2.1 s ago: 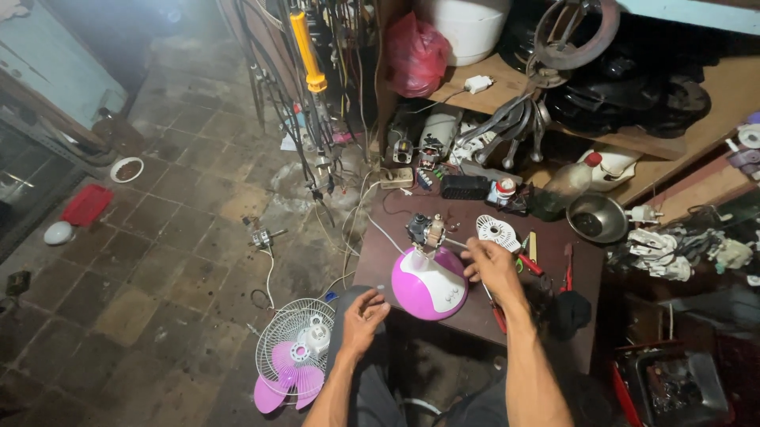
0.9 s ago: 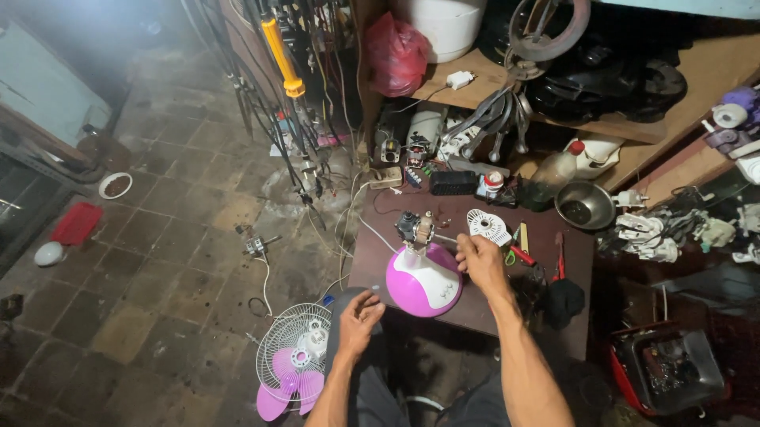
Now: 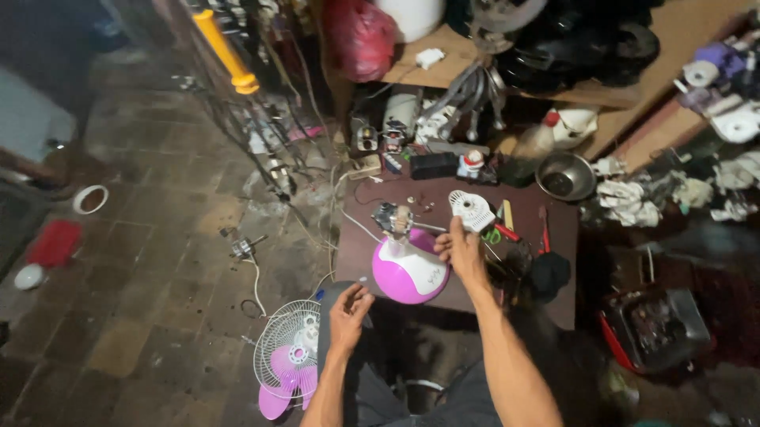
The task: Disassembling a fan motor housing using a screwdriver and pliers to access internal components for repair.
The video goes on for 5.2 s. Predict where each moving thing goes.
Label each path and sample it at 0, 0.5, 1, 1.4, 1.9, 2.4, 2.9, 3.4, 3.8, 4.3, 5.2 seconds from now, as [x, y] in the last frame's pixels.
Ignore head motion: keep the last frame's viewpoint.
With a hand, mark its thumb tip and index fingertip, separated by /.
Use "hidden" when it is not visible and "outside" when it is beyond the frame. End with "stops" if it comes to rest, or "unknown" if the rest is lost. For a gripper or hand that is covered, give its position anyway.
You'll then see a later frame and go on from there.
pink and white fan base with motor: [406, 256] [406, 256] [406, 256] [406, 256] [406, 256] [406, 256] [406, 256] [410, 255] [411, 255] [418, 268] [429, 322]
black cloth: [547, 274] [547, 274] [547, 264] [464, 299] [460, 302] [488, 294] [524, 258] stops
left hand: [369, 297]/[360, 284] [426, 309]/[436, 311] [444, 307]/[452, 305] [463, 309]/[470, 312] [459, 316]/[471, 305] [442, 312]/[442, 328] [403, 338]/[405, 330] [409, 260]/[385, 230] [414, 251]/[403, 231] [410, 241]/[402, 240] [439, 304]/[431, 293]
right hand: [456, 218]/[437, 243] [525, 280]/[518, 268] [555, 271]/[563, 260] [484, 321]/[469, 292] [478, 319]/[464, 297] [502, 299]/[497, 287] [530, 276]/[534, 264] [511, 283]/[506, 280] [511, 286]/[504, 278] [491, 300]/[482, 275] [480, 294]/[474, 294]

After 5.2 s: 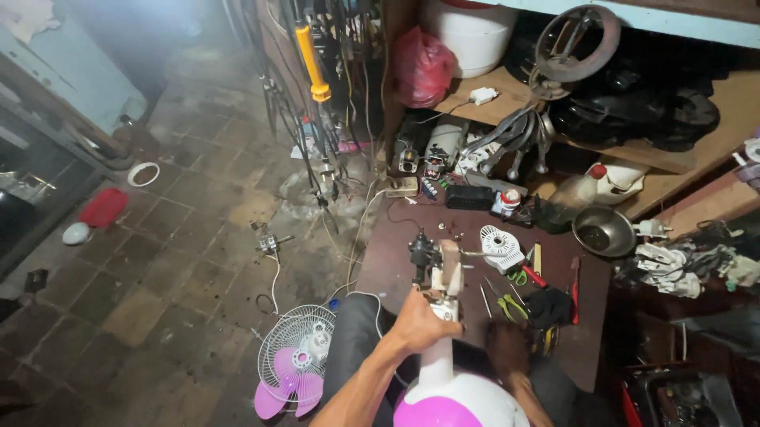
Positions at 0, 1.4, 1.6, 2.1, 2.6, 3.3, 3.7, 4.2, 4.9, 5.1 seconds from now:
pink and white fan base with motor: [444, 346] [458, 360] [461, 360] [464, 354] [464, 356] [455, 366] [445, 314] [424, 271] stops
red-handled screwdriver: [488, 310] hidden hidden hidden hidden hidden hidden [488, 321] [536, 304] [562, 298]
left hand: [459, 329]/[452, 317] [481, 378]/[458, 364] [478, 379]/[456, 363] [476, 376]/[467, 364] [472, 368]/[446, 359] [461, 357]/[454, 349] [454, 306]/[447, 308] [430, 274]/[418, 266] [428, 288]/[411, 257] [394, 291]/[393, 276]
right hand: [495, 332]/[489, 332] [532, 305]/[538, 293] [540, 303]/[533, 304] [541, 311]/[531, 311] [543, 307]/[529, 312] [533, 308]/[522, 314] [523, 279]/[506, 281] [484, 336]/[494, 328] [535, 330]/[545, 313] [564, 327]/[572, 315]

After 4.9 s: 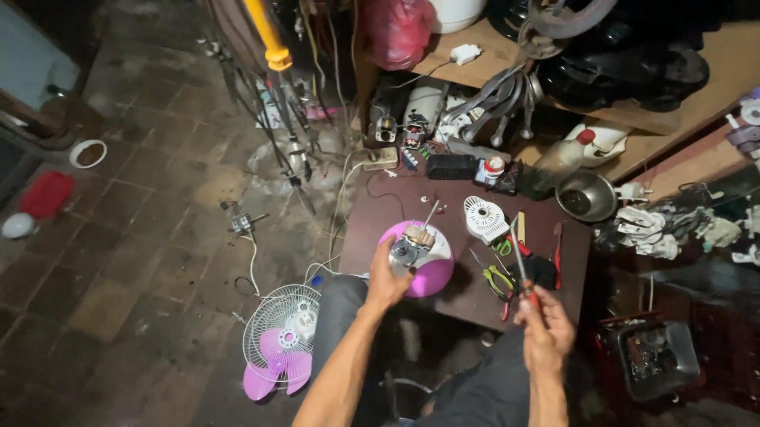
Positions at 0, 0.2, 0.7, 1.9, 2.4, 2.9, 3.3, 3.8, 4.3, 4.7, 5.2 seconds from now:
red-handled screwdriver: [526, 280] [555, 278] [508, 264] [452, 250] [438, 249] [416, 245] [423, 246] [422, 243] [404, 256] [407, 259] [419, 253]
left hand: [415, 269]/[397, 237] [382, 277]/[379, 261] [399, 249]/[388, 254] [404, 259]/[388, 252] [414, 274]/[389, 252] [416, 272]/[390, 249] [415, 273]/[392, 247] [419, 269]/[396, 248] [415, 268]/[392, 248] [414, 275]/[400, 268] [411, 270]/[410, 266]
right hand: [525, 307]/[535, 289] [558, 308]/[566, 294] [547, 251]/[520, 243] [438, 252]/[453, 226] [426, 250]/[439, 223] [400, 252]/[417, 227] [402, 245]/[418, 220] [414, 234]/[411, 242] [406, 251]/[397, 228] [410, 253]/[405, 235] [422, 252]/[423, 213]

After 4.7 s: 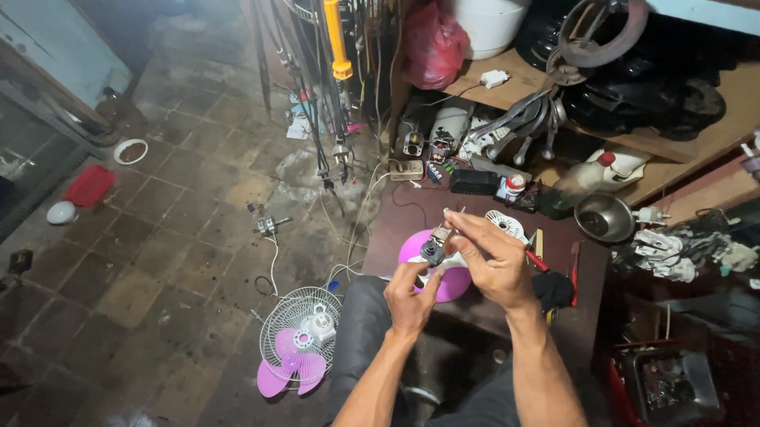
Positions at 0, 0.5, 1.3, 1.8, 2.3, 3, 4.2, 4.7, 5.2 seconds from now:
pink and white fan base with motor: [436, 261] [437, 259] [430, 258] [431, 258] [437, 261] [437, 261] [428, 244] stops
red-handled screwdriver: [448, 244] [457, 241] [456, 246] [461, 248] [501, 259] [523, 237] [452, 202] [442, 194] [436, 197]
left hand: [443, 270]/[430, 263] [440, 265]/[440, 261] [438, 266]/[438, 261] [440, 266]/[438, 260] [439, 263]/[435, 263] [390, 240]/[396, 237] [446, 258]/[423, 234] [445, 255]/[425, 237] [429, 245]/[419, 221]
right hand: [450, 239]/[447, 222] [460, 240]/[462, 206] [432, 252]/[442, 248] [438, 254]/[447, 238] [476, 262]/[492, 237] [507, 242]/[537, 215] [439, 224]/[468, 180] [451, 191]/[445, 193] [446, 187]/[433, 179]

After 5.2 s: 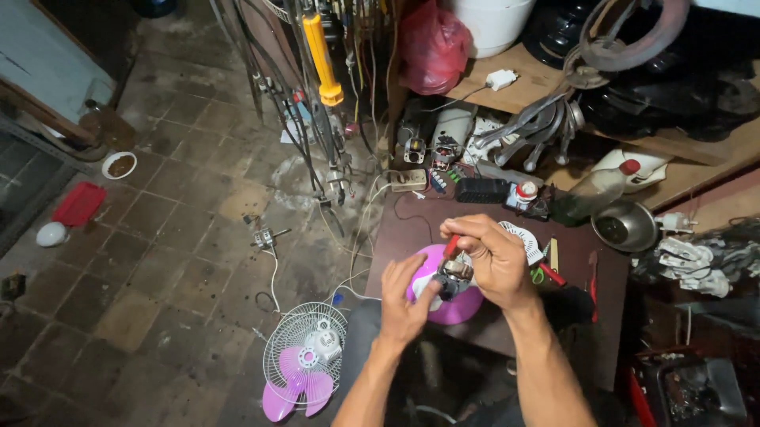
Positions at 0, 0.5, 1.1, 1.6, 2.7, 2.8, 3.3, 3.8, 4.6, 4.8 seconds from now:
pink and white fan base with motor: [446, 283] [455, 296] [448, 300] [444, 294] [447, 282] stops
red-handled screwdriver: [451, 248] [458, 264] [453, 249] [458, 247] [530, 253] [538, 257] [523, 286] [503, 300] [506, 309] [506, 309]
small black gearbox cover: [448, 283] [448, 283] [448, 283] [448, 283] [448, 283] [448, 283] [448, 283] [448, 284] [404, 259] [391, 258]
left hand: [441, 285]/[429, 258] [455, 268]/[455, 261] [448, 264]/[452, 255] [445, 271]/[446, 259] [441, 274]/[444, 271] [440, 273]/[445, 274] [444, 271]/[440, 270] [448, 271]/[445, 270] [398, 251]/[400, 250] [382, 252]/[384, 254]
right hand: [462, 237]/[446, 224] [453, 253]/[450, 223] [447, 260]/[448, 246] [445, 263]/[444, 255] [496, 268]/[510, 238] [503, 273]/[518, 244] [506, 309]/[513, 296] [509, 322]/[512, 311] [528, 350]/[537, 334] [550, 348]/[560, 337]

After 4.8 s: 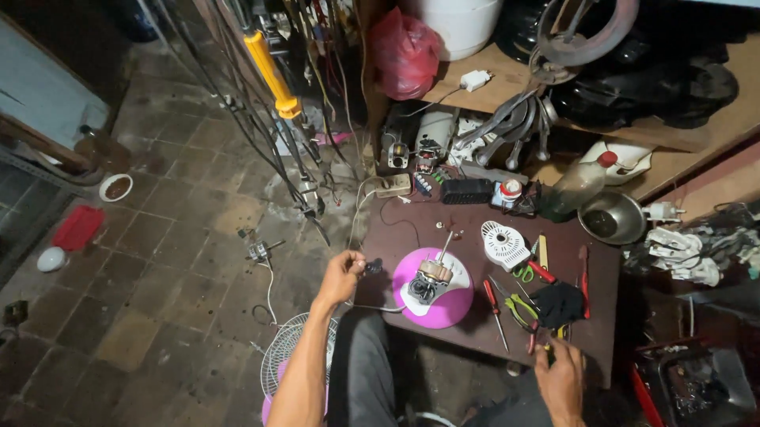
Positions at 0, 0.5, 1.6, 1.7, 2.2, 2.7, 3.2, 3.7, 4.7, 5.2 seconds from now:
small black gearbox cover: [372, 267] [388, 251] [398, 243] stops
green-handled pliers: [519, 306] [519, 306] [519, 306] [519, 306] [519, 306] [519, 306] [519, 306] [519, 306] [527, 303] [526, 284]
left hand: [363, 261]/[364, 263] [371, 251]/[375, 250] [384, 245]/[387, 245] [383, 246]/[384, 245] [428, 310]/[399, 287] [433, 300]/[403, 285] [432, 298]/[404, 285] [432, 344]/[408, 317] [425, 357]/[421, 352] [437, 316]/[399, 291]
right hand: [538, 349]/[548, 337] [542, 340]/[544, 337] [534, 340]/[535, 340] [534, 339]/[534, 340] [531, 342]/[532, 345] [531, 342]/[531, 343] [529, 341]/[531, 343] [526, 340]/[529, 344] [528, 316]/[543, 309] [551, 304]/[529, 263]

